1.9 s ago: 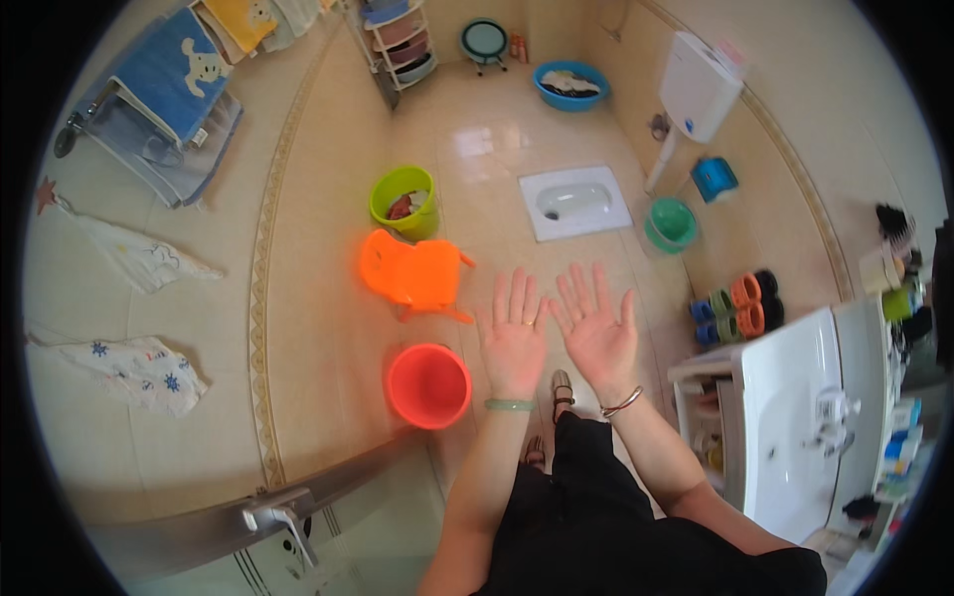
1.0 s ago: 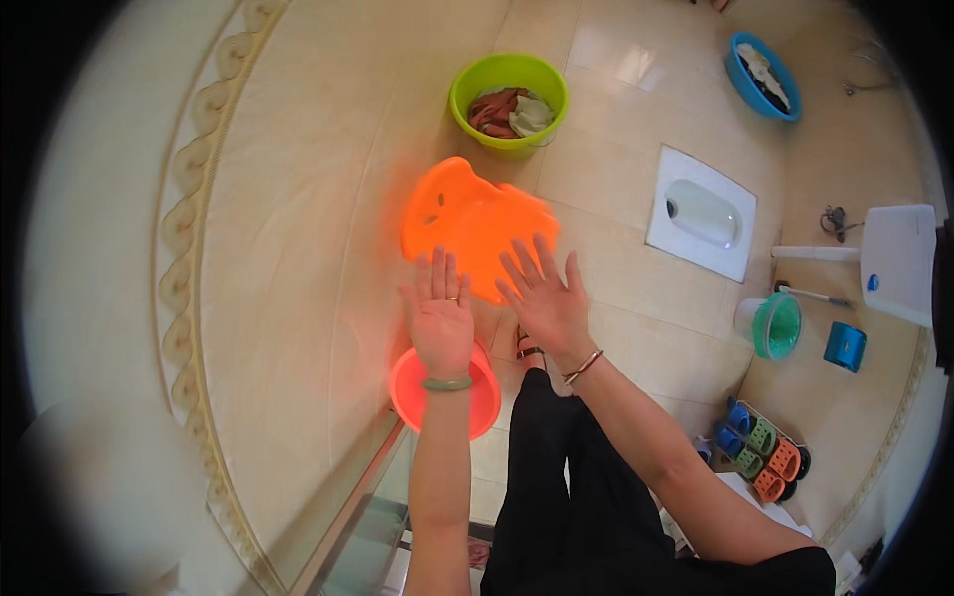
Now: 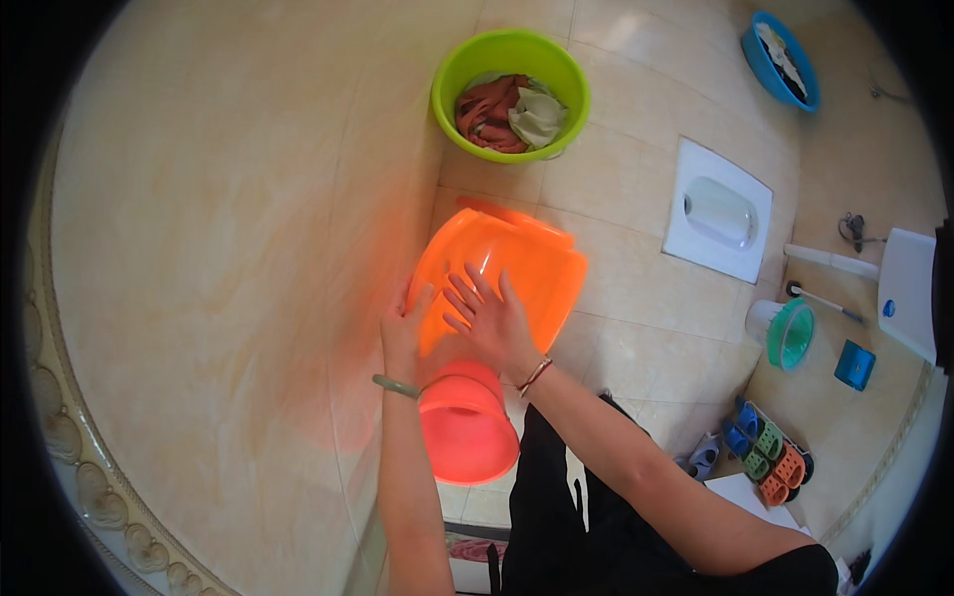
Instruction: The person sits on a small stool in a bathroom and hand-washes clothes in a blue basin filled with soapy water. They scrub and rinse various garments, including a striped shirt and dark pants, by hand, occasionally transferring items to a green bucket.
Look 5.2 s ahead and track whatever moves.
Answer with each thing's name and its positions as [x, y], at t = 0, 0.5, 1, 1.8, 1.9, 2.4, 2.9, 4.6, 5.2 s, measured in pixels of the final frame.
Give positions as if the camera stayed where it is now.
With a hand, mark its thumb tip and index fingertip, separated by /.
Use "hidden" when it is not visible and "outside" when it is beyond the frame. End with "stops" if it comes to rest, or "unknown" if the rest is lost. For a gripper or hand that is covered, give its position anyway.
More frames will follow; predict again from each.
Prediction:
orange plastic child's chair: [499, 279] [570, 279] [720, 130] outside outside outside outside [694, 3] [694, 3]
left hand: [427, 286]/[412, 274] [561, 292]/[549, 285] [771, 98]/[759, 102] outside outside outside outside [709, 256]/[669, 250] [621, 393]/[587, 384]
right hand: [505, 268]/[465, 265] [662, 298]/[620, 281] [836, 186]/[805, 155] unknown

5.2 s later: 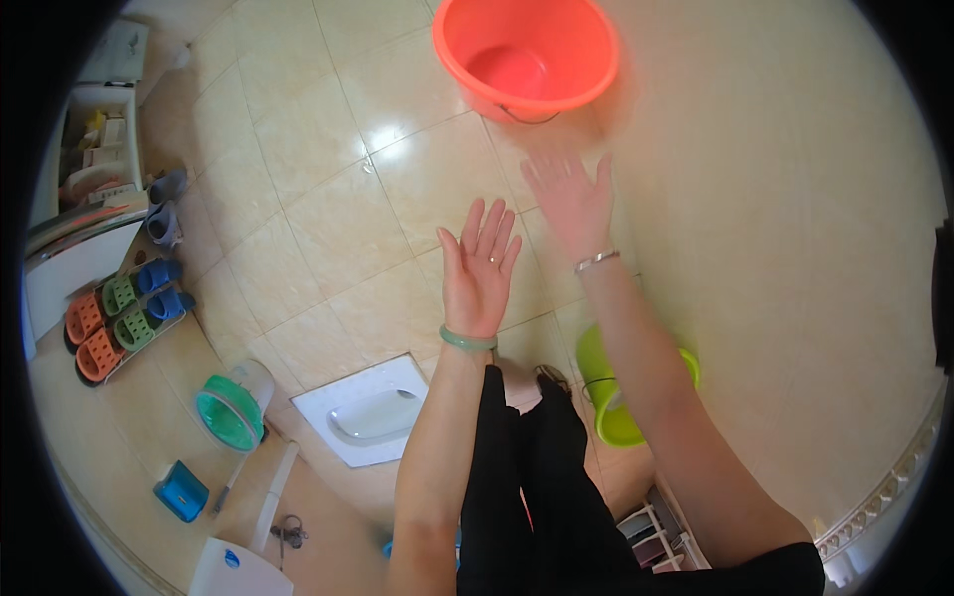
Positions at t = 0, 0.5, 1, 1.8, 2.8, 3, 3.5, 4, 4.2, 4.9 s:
red plastic bucket: [525, 54] [531, 67] [480, 213] [390, 475] [402, 508] stops
lime green bucket: [626, 387] [626, 387] [626, 387] [626, 387] [626, 387] [632, 383] [570, 396] [486, 530] [457, 558] [445, 553]
bundle of rust, pale and dark clothes: [654, 364] [654, 364] [654, 364] [654, 364] [636, 370] [632, 371] [563, 400] [491, 525] [462, 526] [394, 524]
left hand: [440, 230]/[484, 200] [431, 187]/[475, 160] [451, 335]/[464, 314] [430, 500]/[432, 490] [577, 428]/[559, 417] [608, 415]/[582, 399] [559, 455]/[551, 444] [505, 557]/[519, 542] [468, 567]/[486, 550] [444, 552]/[470, 536]
right hand: [612, 156]/[562, 135] [592, 120]/[551, 111] [533, 282]/[519, 282] [431, 484]/[436, 467] [614, 392]/[600, 382] [627, 403]/[622, 390] [600, 462]/[586, 445] [524, 571]/[527, 569] [453, 589]/[454, 586] [418, 566]/[421, 557]

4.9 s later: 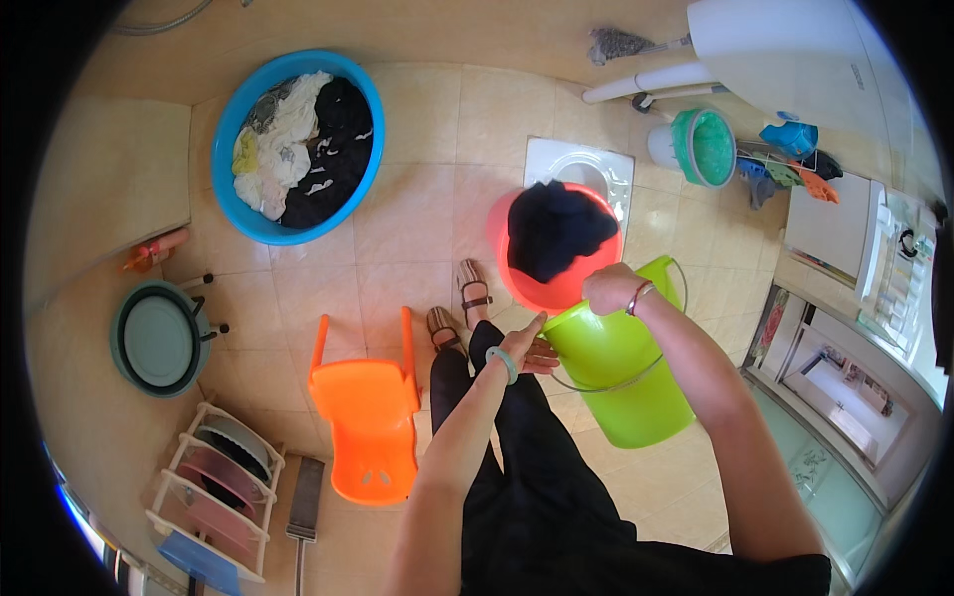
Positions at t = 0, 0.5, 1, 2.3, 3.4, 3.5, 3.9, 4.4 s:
lime green bucket: [623, 355] [627, 312] [381, 134] [276, 82] [265, 103] [271, 97] [281, 104] [284, 88]
left hand: [544, 309]/[549, 346] [549, 293]/[546, 315] [317, 228]/[308, 201] [230, 167]/[225, 144] [225, 179]/[211, 150] [230, 176]/[215, 147] [241, 184]/[221, 154] [245, 170]/[227, 142]
right hand: [602, 302]/[599, 304] [641, 332]/[638, 332] [424, 253]/[408, 237] [311, 70]/[330, 64] [342, 93]/[344, 87] [336, 82]/[340, 76] [335, 181]/[341, 180] [331, 158]/[334, 156]

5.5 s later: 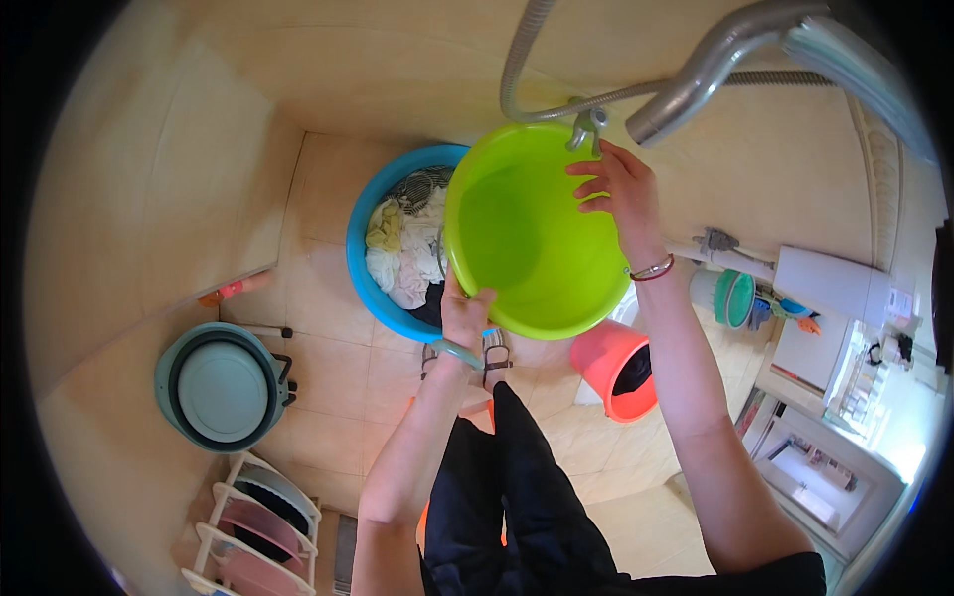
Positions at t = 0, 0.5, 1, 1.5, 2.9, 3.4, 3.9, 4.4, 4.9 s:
lime green bucket: [540, 231] [562, 270] [662, 404] [660, 449] [688, 355] [610, 278] stops
left hand: [492, 289]/[472, 250] [510, 330]/[494, 300] [609, 393]/[572, 385] [632, 413]/[620, 414] [628, 359]/[631, 307] [569, 279]/[568, 243] [506, 277]/[505, 249] [482, 270]/[481, 246] [479, 318]/[474, 291]
right hand: [607, 153]/[595, 147] [576, 367]/[572, 358] [675, 459]/[672, 458] [682, 453]/[677, 451] [680, 438]/[677, 428] [593, 338]/[591, 326] [578, 329]/[584, 306] [486, 281]/[488, 257] [486, 327]/[486, 310]

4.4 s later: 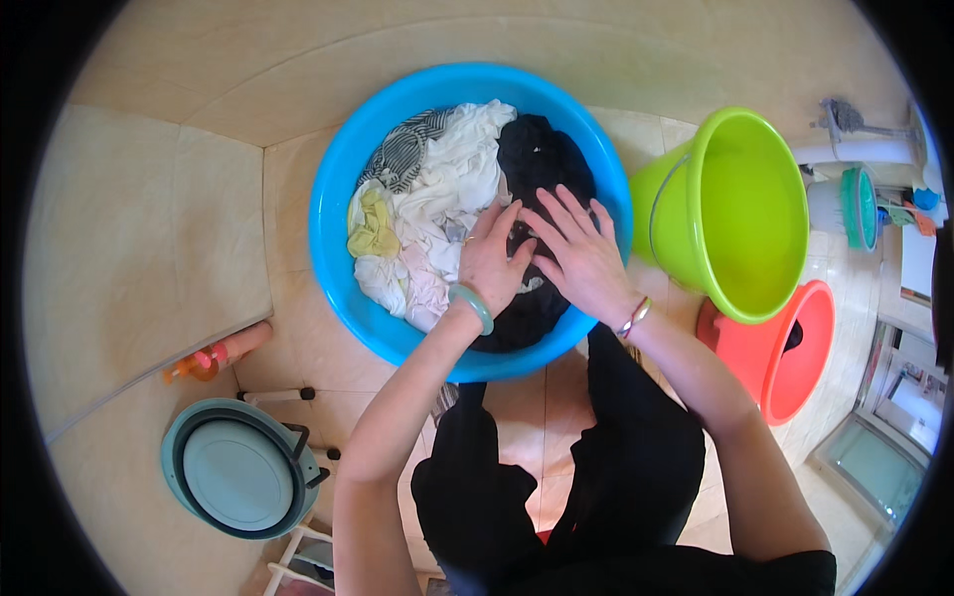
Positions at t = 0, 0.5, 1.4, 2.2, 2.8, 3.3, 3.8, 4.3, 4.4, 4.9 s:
left hand: [529, 242]/[516, 202] [533, 329]/[510, 278] [452, 488]/[444, 463] [440, 532]/[438, 528] [636, 487]/[650, 465] [631, 486]/[630, 478] outside [493, 369]/[492, 324] [478, 357]/[482, 331] [489, 371]/[494, 355]
right hand: [541, 258]/[528, 212] [551, 347]/[538, 313] [458, 513]/[465, 502] [459, 529]/[461, 525] [722, 499]/[724, 492] [699, 484]/[705, 482] outside [551, 355]/[524, 316] [547, 340]/[520, 314] [559, 355]/[536, 338]

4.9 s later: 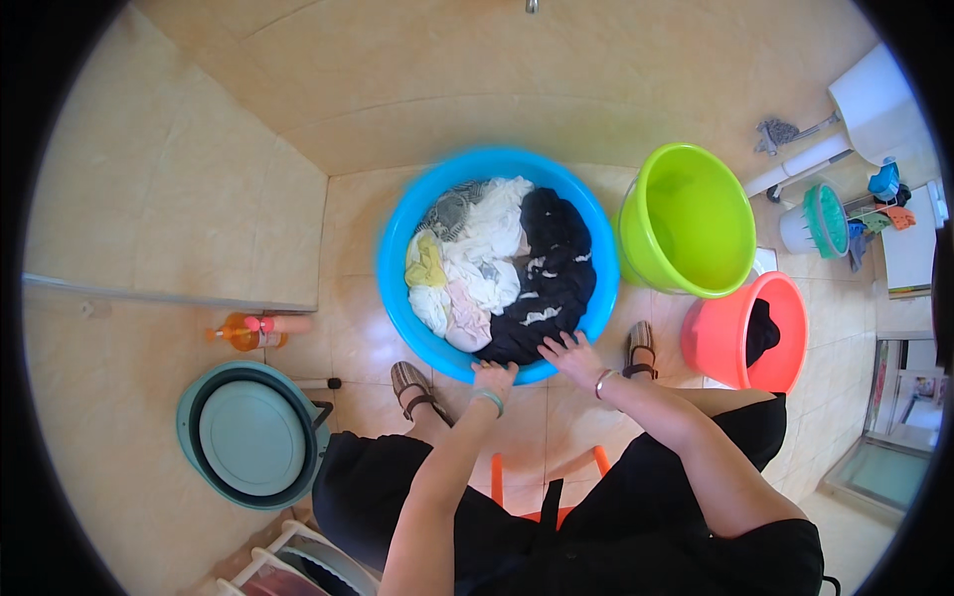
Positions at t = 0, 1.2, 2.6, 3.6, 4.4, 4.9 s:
blue wash basin: [498, 265] [523, 336] stops
bunch of white, yellow and striped clothes: [465, 259] [495, 328] [508, 385] [515, 399] [512, 391] [512, 391]
black garment with white trim: [552, 279] [552, 279] [552, 279] [583, 301] [521, 284] [521, 284]
mauve garment: hidden [498, 280] [498, 280] [498, 280] [528, 334] [565, 314]
left hand: [504, 382]/[509, 370] [501, 321]/[489, 302] [549, 428]/[545, 415] [552, 434]/[552, 417] [485, 357]/[482, 337] [545, 344]/[525, 299]
right hand: [563, 364]/[544, 350] [514, 305]/[507, 282] [548, 388]/[560, 378] [536, 326]/[538, 328] [557, 319]/[565, 329] [635, 241]/[610, 237]

